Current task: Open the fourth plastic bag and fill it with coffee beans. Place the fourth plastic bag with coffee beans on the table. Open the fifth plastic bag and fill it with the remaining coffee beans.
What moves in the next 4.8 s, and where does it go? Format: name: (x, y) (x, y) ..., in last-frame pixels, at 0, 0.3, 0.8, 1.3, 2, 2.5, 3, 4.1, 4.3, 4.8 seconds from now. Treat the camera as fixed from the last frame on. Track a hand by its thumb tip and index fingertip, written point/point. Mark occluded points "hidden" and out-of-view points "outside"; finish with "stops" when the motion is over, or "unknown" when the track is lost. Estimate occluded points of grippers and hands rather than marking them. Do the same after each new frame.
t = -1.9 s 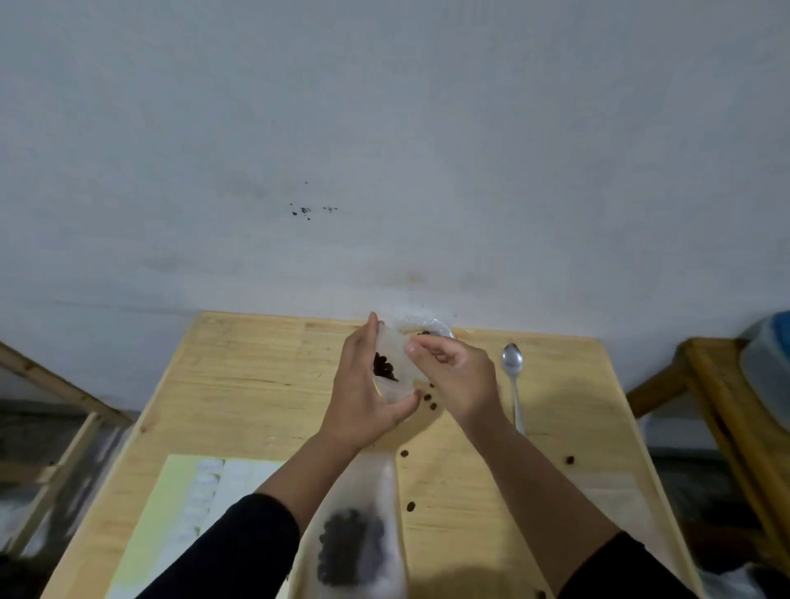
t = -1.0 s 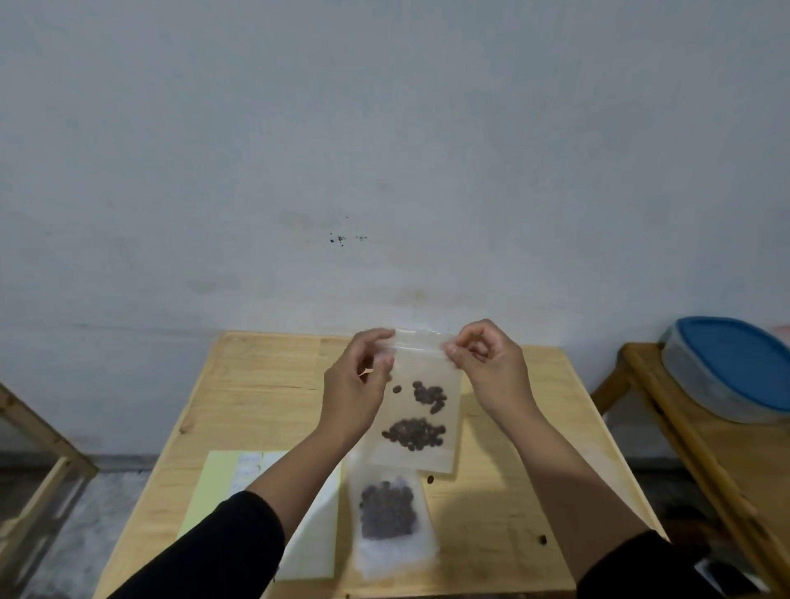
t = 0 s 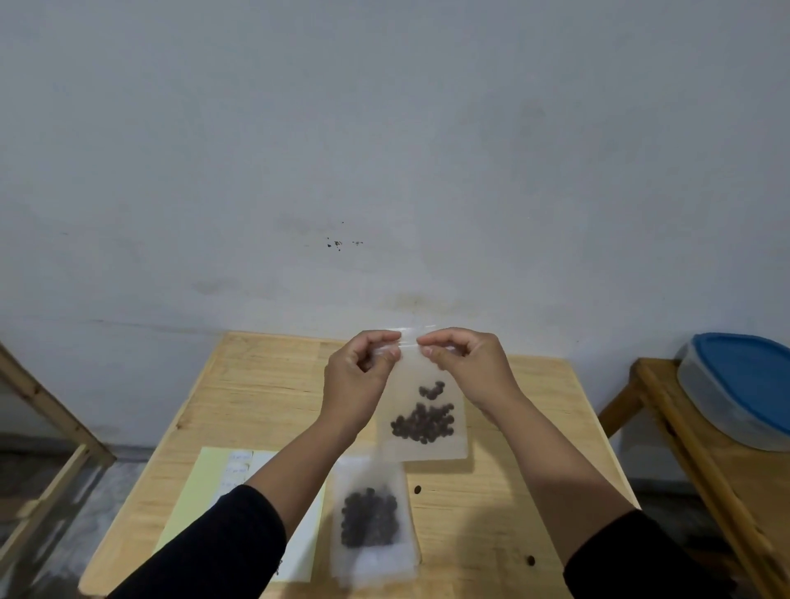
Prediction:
translucent zip bag with coffee beans: (422, 399) (413, 402) (388, 413) (371, 506) (375, 520) (374, 500) stops
translucent zip bag: (605, 513) (605, 513) (605, 513) (605, 513) (605, 513) (605, 513) (577, 530) (536, 394) (489, 363) (428, 348)
left hand: (399, 348)/(403, 338) (398, 356)/(397, 354) (366, 351)/(368, 342) (357, 475)/(352, 447) (370, 458)/(367, 425) (498, 506)/(503, 468) (569, 502)/(548, 462) (539, 385)/(544, 379) (494, 356)/(493, 350) (418, 335)/(430, 332)
right hand: (421, 348)/(417, 341) (403, 353)/(404, 349) (387, 373)/(385, 364) (378, 472)/(379, 459) (386, 511)/(398, 471) (540, 506)/(561, 475) (592, 556)/(612, 526) (549, 386)/(548, 375) (499, 369)/(496, 352) (419, 352)/(427, 326)

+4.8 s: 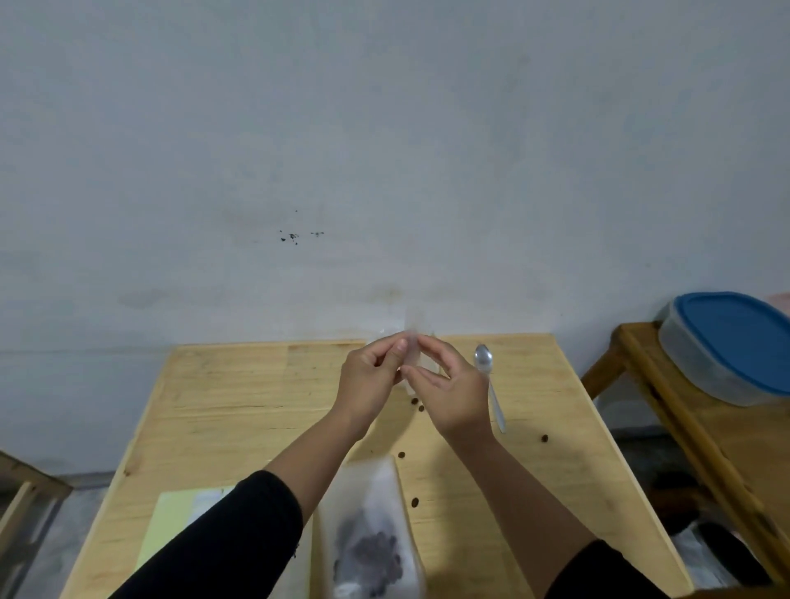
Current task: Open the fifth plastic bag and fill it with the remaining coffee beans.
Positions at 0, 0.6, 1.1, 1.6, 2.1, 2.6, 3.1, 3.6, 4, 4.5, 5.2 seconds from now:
translucent zip bag: (413, 352) (399, 328) (417, 349) (391, 364) (368, 376) (367, 394) (363, 388) (374, 397) (382, 392) (383, 393) (374, 389)
metal spoon: (489, 380) (489, 380) (489, 380) (489, 380) (489, 380) (484, 377) (458, 349) (434, 355) (431, 360) (425, 368) (426, 361)
left hand: (402, 341)/(414, 334) (413, 328)/(412, 309) (402, 337)/(405, 321) (435, 391)/(400, 308) (397, 381)/(366, 338) (405, 391)/(363, 356) (397, 390)/(358, 352) (400, 395)/(368, 359) (415, 383)/(384, 353) (414, 382)/(390, 359) (410, 377)/(378, 357)
right hand: (405, 364)/(412, 333) (425, 332)/(410, 325) (453, 336)/(438, 333) (422, 344)/(393, 334) (463, 353)/(455, 347) (496, 405)/(496, 399) (470, 370)/(467, 369) (455, 341)/(444, 354) (457, 347)/(443, 356) (454, 363)/(439, 363) (460, 363)/(443, 359)

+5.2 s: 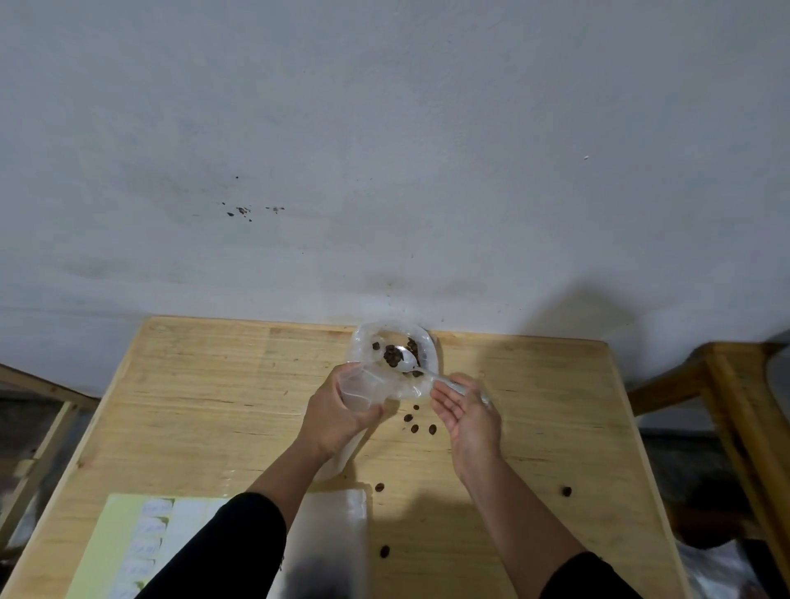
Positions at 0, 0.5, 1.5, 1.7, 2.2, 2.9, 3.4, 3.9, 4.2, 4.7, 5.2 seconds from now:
translucent zip bag: (363, 395) (368, 395) (364, 396) (366, 397) (361, 397) (369, 402) (370, 395) (372, 395) (376, 408) (371, 406) (371, 398)
metal spoon: (428, 373) (409, 380) (417, 368) (415, 369) (413, 378) (420, 366) (426, 374) (426, 396) (420, 389) (419, 367) (423, 374)
left hand: (397, 406)/(366, 366) (403, 413)/(366, 358) (400, 416)/(369, 360) (401, 418)/(371, 363) (391, 413)/(363, 360) (396, 419)/(368, 365) (399, 411)/(367, 355) (403, 411)/(371, 355) (406, 426)/(374, 367) (398, 424)/(367, 366) (401, 414)/(367, 358)
right hand: (470, 387)/(448, 378) (476, 360)/(448, 364) (469, 370)/(445, 369) (460, 368)/(439, 367) (463, 388)/(442, 382) (458, 384)/(442, 374) (487, 375)/(463, 371) (486, 384)/(461, 382) (469, 397)/(452, 390) (463, 382)/(445, 377) (488, 375)/(462, 374)

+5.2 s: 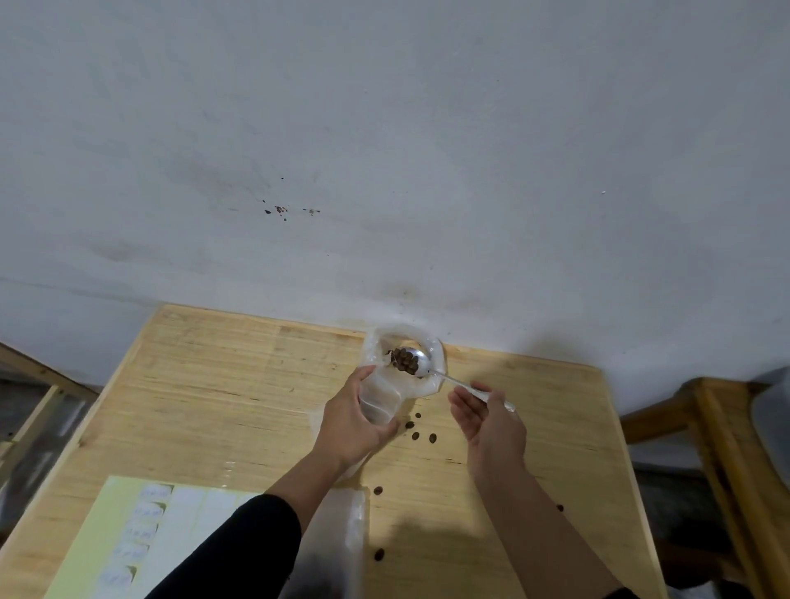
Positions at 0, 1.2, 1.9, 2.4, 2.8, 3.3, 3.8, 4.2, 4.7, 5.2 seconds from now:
translucent zip bag: (379, 400) (397, 405) (383, 396) (383, 402) (381, 400) (383, 399) (380, 394) (386, 397) (387, 393) (391, 388)
left hand: (407, 418)/(378, 361) (425, 429)/(400, 365) (412, 417)/(383, 356) (410, 423)/(384, 363) (409, 419)/(380, 359) (413, 412)/(383, 356) (408, 410)/(378, 354) (413, 413)/(386, 357) (418, 410)/(387, 354) (415, 413)/(397, 351)
right hand: (493, 388)/(468, 384) (461, 385)/(453, 387) (467, 388)/(456, 382) (480, 388)/(467, 383) (482, 384)/(464, 381) (492, 380)/(466, 384) (488, 378)/(470, 378) (438, 401)/(442, 389) (470, 380)/(458, 372) (468, 385)/(453, 380)

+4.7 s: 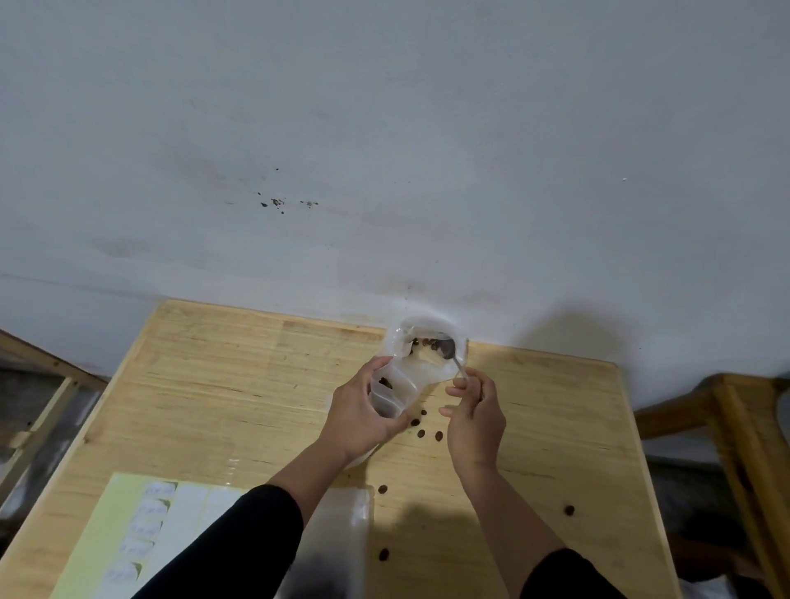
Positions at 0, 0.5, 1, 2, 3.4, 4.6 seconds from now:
translucent zip bag: (391, 392) (395, 387) (370, 397) (383, 391) stops
metal spoon: (458, 364) (446, 370) (447, 377) (443, 374) (437, 367) (450, 361)
left hand: (423, 410)/(391, 351) (421, 413)/(402, 349) (399, 415)/(374, 358) (412, 409)/(384, 353) (399, 411)/(372, 355) (405, 411)/(376, 353)
right hand: (477, 378)/(465, 369) (476, 383)/(460, 378) (477, 392)/(460, 386) (490, 378)/(466, 378) (473, 376)/(455, 375) (482, 375)/(464, 371)

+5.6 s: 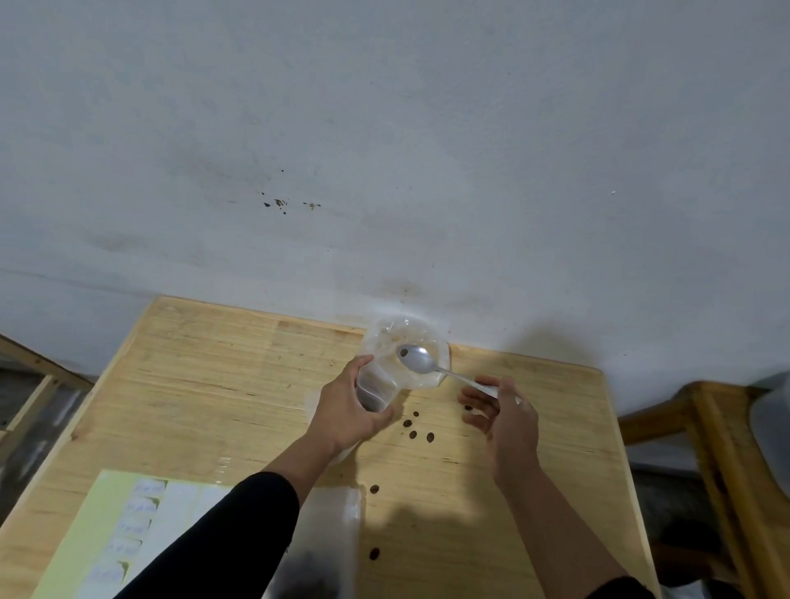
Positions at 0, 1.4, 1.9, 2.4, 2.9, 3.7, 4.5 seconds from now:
translucent zip bag: (373, 392) (351, 412) (343, 406) (349, 408) (378, 425) (382, 468) (419, 578)
metal spoon: (448, 373) (421, 396) (473, 419) (499, 449) (498, 494) stops
left hand: (406, 405)/(373, 353) (383, 428)/(353, 373) (372, 434)/(343, 369) (374, 440)/(350, 367) (404, 466)/(389, 374) (388, 404)/(384, 377) (396, 485)/(413, 463)
right hand: (503, 379)/(474, 380) (453, 405)/(438, 399) (489, 452)/(486, 438) (507, 484)/(507, 480) (449, 434)/(452, 415) (448, 408)/(482, 371) (447, 486)/(434, 471)

